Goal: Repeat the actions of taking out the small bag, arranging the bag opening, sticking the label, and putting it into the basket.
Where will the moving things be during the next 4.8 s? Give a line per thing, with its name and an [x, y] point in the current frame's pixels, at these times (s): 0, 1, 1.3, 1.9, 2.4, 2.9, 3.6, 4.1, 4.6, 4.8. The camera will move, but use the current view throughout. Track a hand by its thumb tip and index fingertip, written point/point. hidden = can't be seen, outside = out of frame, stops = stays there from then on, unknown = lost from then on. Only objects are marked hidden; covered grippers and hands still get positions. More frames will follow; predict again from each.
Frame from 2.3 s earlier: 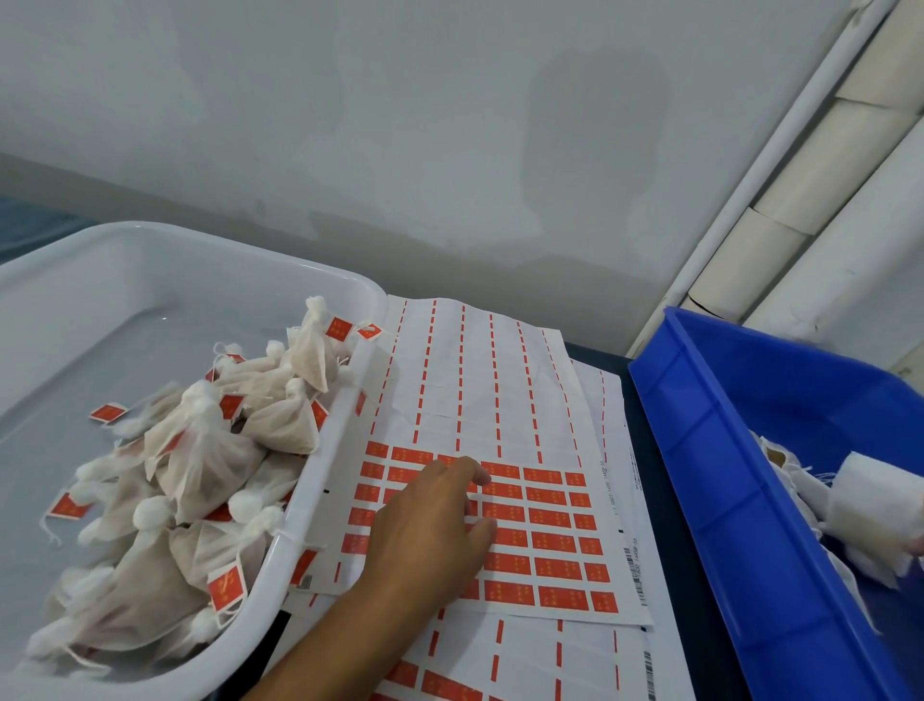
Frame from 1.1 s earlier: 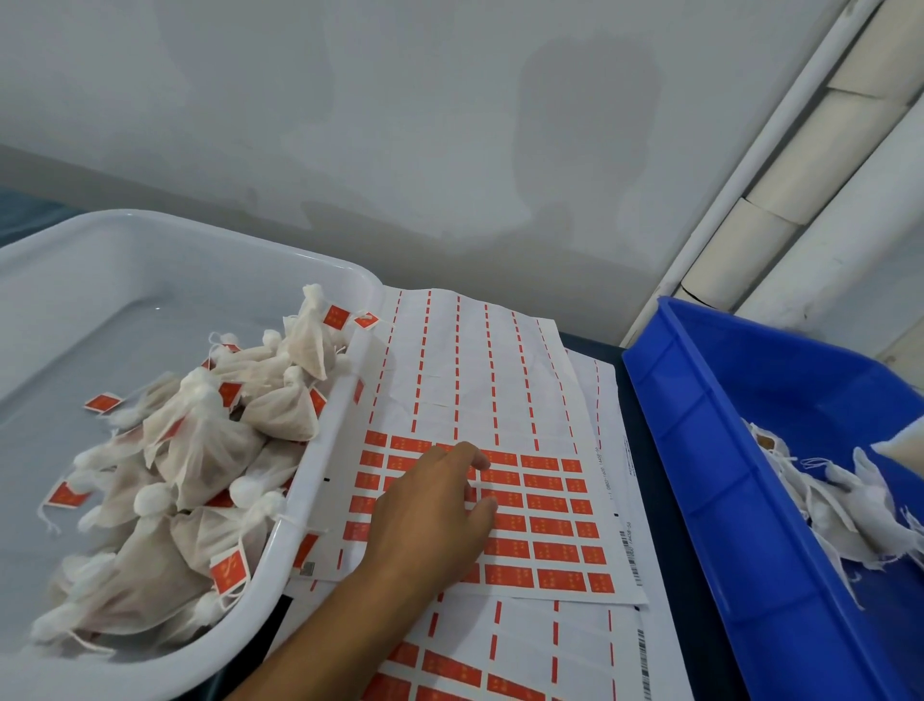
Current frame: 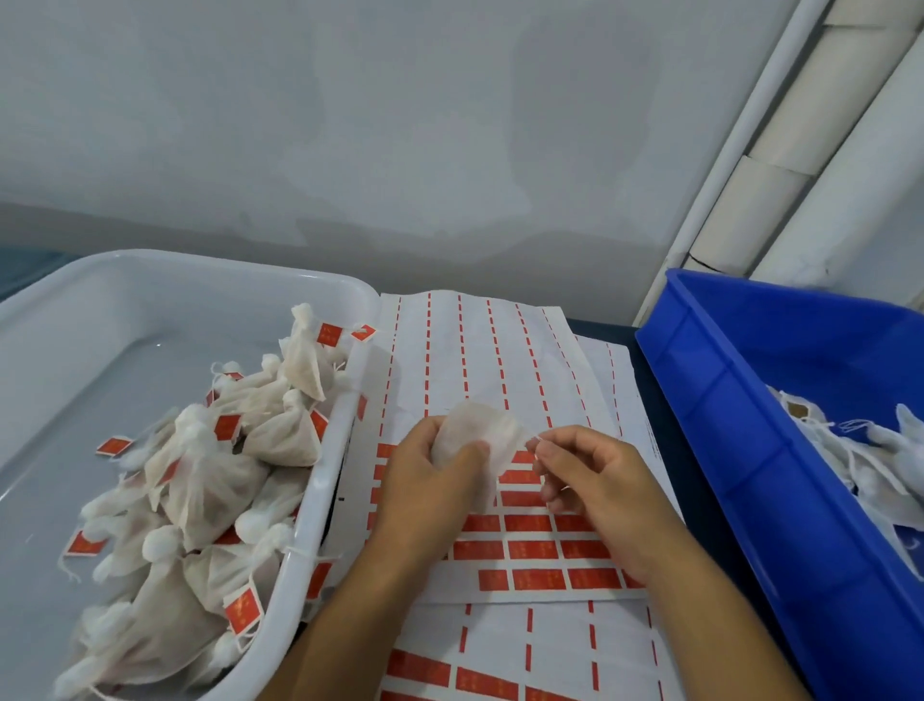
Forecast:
small white drawstring bag: [475, 445] [521, 484] [526, 484] [524, 460] [481, 448] [528, 490] [556, 517] [547, 512] [564, 487] [569, 472]
left hand: [478, 427]/[467, 424] [545, 489]/[536, 479] [549, 491]/[534, 456] [513, 448]/[556, 483] [493, 442]/[514, 494] [562, 495]/[540, 533] [548, 467]/[562, 522] [517, 461]/[535, 504] [556, 488]/[572, 508] [565, 475]/[580, 479]
right hand: [541, 439]/[527, 442] [627, 415]/[609, 422] [632, 412]/[613, 416] [554, 458]/[531, 472] [544, 461]/[532, 479] [537, 484]/[525, 486] [562, 490]/[551, 475] [549, 537]/[520, 484] [563, 475]/[542, 461] [567, 460]/[545, 445]

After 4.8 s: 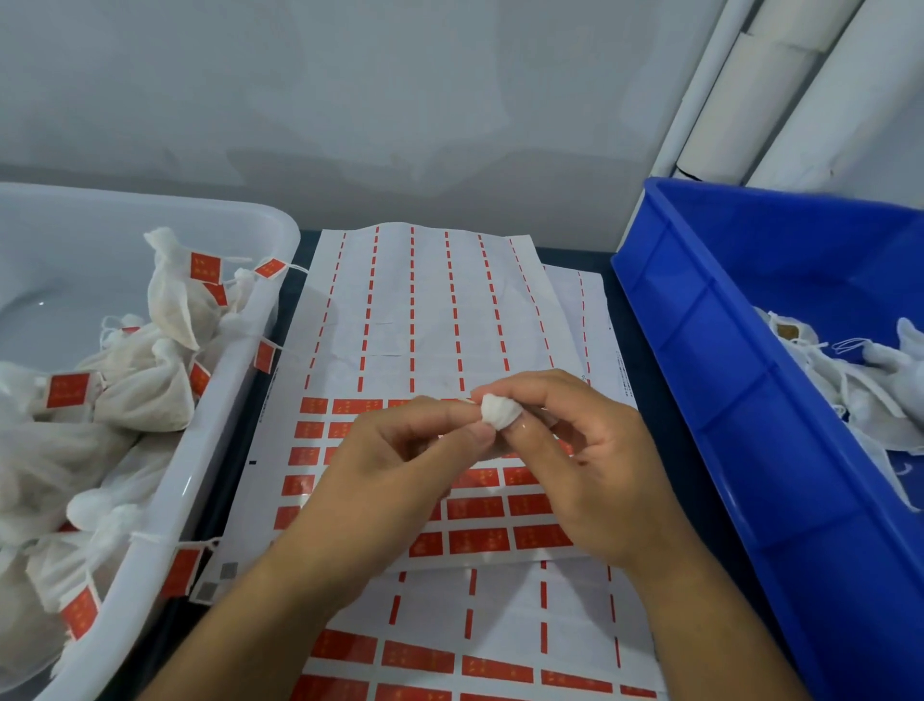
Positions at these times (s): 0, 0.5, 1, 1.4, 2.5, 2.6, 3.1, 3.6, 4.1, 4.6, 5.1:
small white drawstring bag: [501, 419] [493, 434] [495, 459] [496, 461] [483, 455] [492, 466] [502, 449] [489, 467] [382, 445] [356, 443] [329, 441]
left hand: [490, 424]/[517, 426] [483, 405]/[483, 410] [477, 413]/[473, 428] [485, 421]/[474, 423] [435, 423]/[449, 447] [431, 422]/[441, 441] [420, 393]/[426, 405] [414, 371]/[433, 382] [355, 332]/[379, 335] [374, 350]/[367, 305] [549, 483]/[541, 423]
right hand: [500, 404]/[475, 388] [501, 396]/[469, 391] [500, 412]/[463, 412] [497, 419]/[459, 420] [477, 410]/[477, 415] [466, 418]/[467, 398] [455, 444]/[449, 395] [459, 442]/[457, 416] [583, 407]/[598, 418] [585, 463]/[573, 477] [589, 487]/[558, 432]

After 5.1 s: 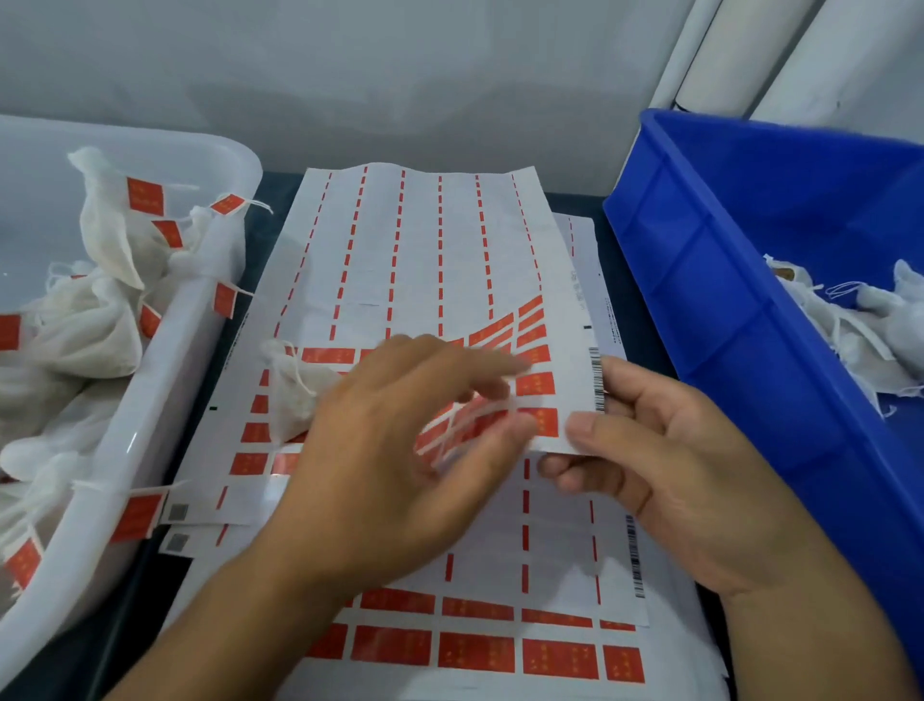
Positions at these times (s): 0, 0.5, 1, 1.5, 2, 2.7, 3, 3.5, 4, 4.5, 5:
small white drawstring bag: [297, 393] [297, 393] [297, 393] [297, 393] [297, 393] [350, 405] [377, 412] [423, 422] [438, 421] [410, 431] [416, 442]
small red label: [540, 422] [522, 414] [520, 419] [498, 398] [472, 372] [477, 343] [492, 328] [513, 317] [509, 332] [420, 468] [427, 465]
left hand: [528, 419]/[521, 359] [532, 440]/[532, 407] [525, 429]/[532, 439] [515, 404]/[505, 431] [485, 364]/[472, 384] [384, 346]/[350, 278] [352, 356]/[321, 284] [444, 364]/[446, 335] [425, 353]/[435, 325] [443, 370]/[444, 328] [435, 355]/[432, 325]
right hand: [571, 424]/[540, 371] [554, 408]/[555, 375] [542, 420]/[539, 403] [562, 412]/[560, 381] [572, 390]/[580, 344] [506, 352]/[505, 355] [521, 339]/[520, 351] [539, 330]/[544, 308] [518, 340]/[511, 340] [440, 449]/[430, 446] [444, 450]/[436, 448]

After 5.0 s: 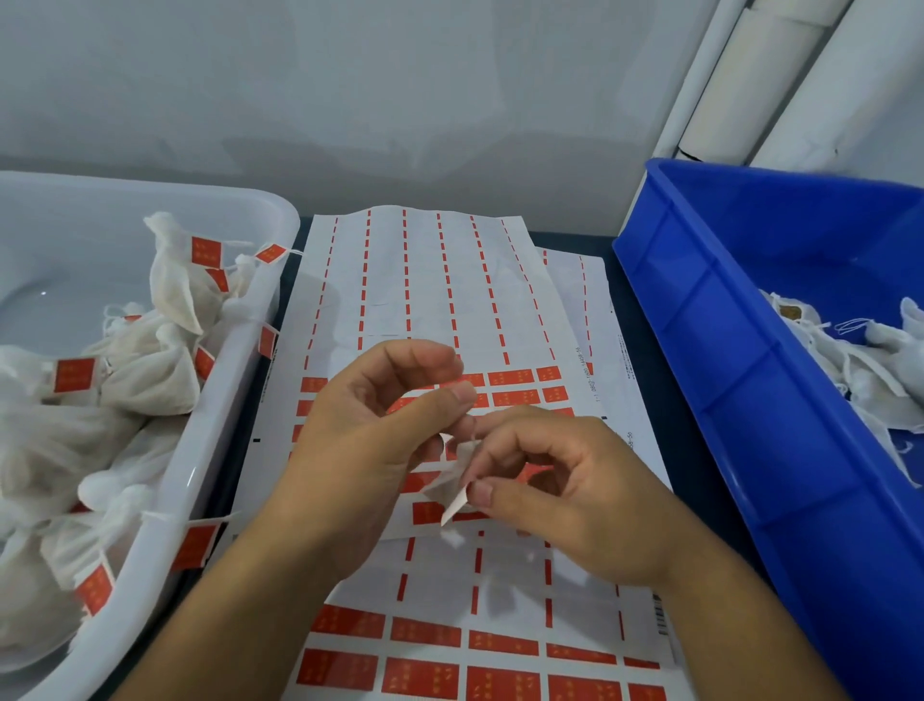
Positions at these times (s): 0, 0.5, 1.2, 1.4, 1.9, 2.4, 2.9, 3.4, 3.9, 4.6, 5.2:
small white drawstring bag: [450, 481] [473, 517] [501, 487] [518, 495] [504, 521] [507, 507] [506, 516] [501, 505] [502, 505] [465, 461] [466, 468]
small red label: [456, 502] [471, 482] [564, 378] [557, 383] [559, 381] [581, 352] [515, 436] [505, 428] [495, 417] [512, 387] [514, 402]
left hand: [466, 399]/[461, 369] [475, 384]/[476, 370] [521, 454]/[522, 426] [536, 461]/[541, 448] [545, 446]/[540, 429] [525, 448]/[543, 407] [541, 448]/[554, 409] [522, 439]/[528, 369] [529, 425]/[504, 339] [520, 404]/[507, 395] [520, 412]/[510, 416]
right hand: [472, 487]/[465, 485] [491, 467]/[479, 464] [562, 388]/[559, 384] [555, 389]/[555, 390] [561, 385]/[555, 393] [579, 370]/[581, 351] [525, 441]/[578, 420] [526, 429]/[520, 393] [519, 407]/[519, 405] [529, 385]/[569, 395] [532, 392]/[537, 339]

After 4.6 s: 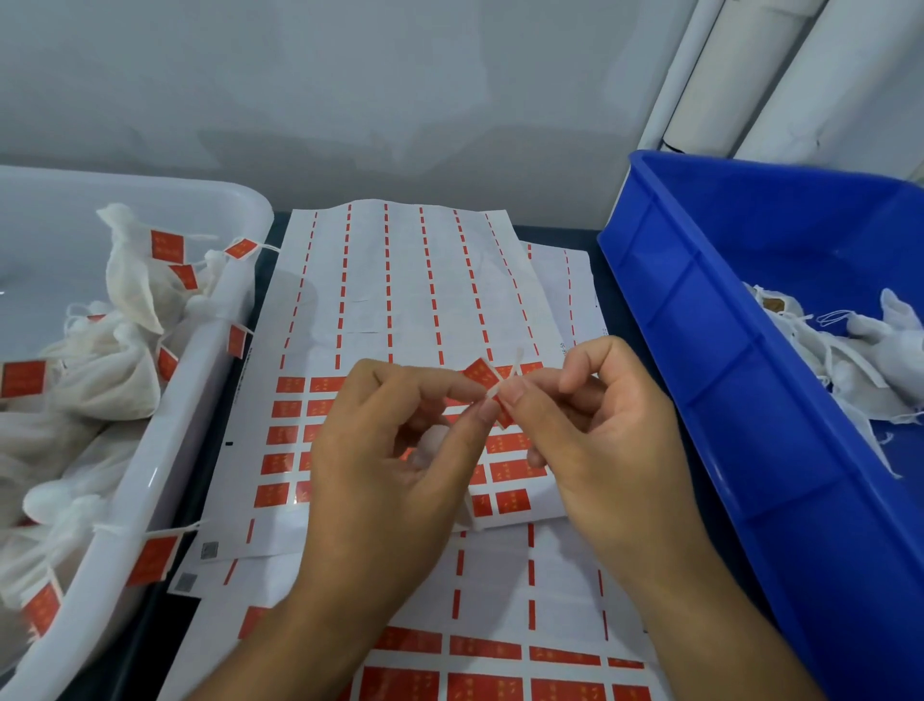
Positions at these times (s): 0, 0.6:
left hand: [499, 403]/[484, 393] [497, 411]/[488, 415]
right hand: [507, 382]/[549, 392] [509, 390]/[515, 335]

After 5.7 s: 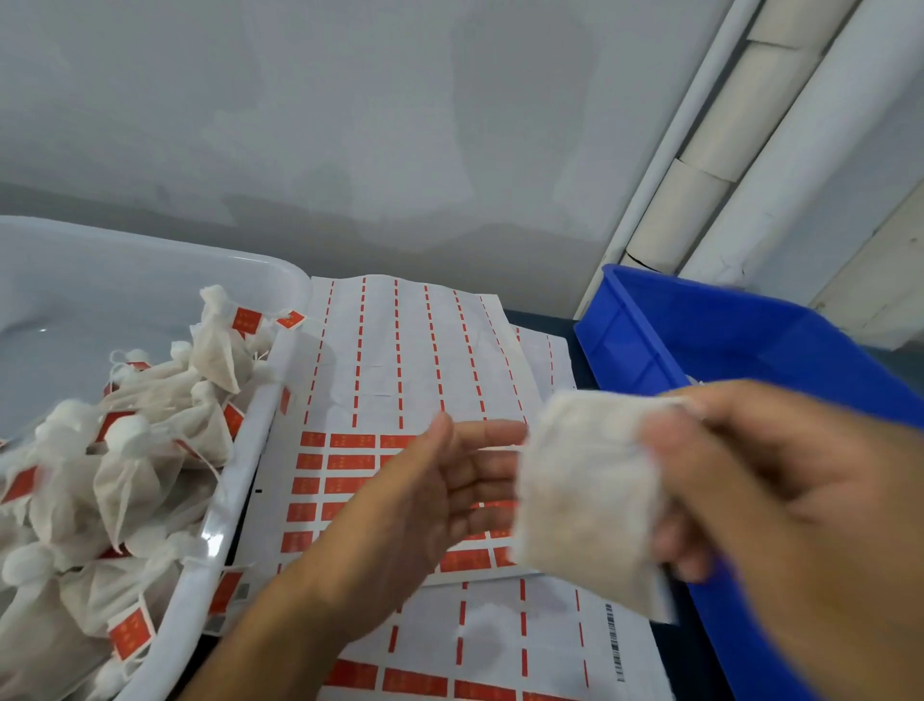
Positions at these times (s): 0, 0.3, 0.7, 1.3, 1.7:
small white drawstring bag: [595, 494] [437, 464] [431, 466] [455, 477] [467, 469]
left hand: [459, 412]/[515, 431] [468, 435]/[457, 423] [452, 433]/[448, 430] [497, 498]/[481, 432] [468, 445]/[505, 503]
right hand: [607, 424]/[578, 458] [468, 422]/[453, 439] [492, 422]/[474, 462] [524, 412]/[502, 442] [528, 422]/[497, 450]

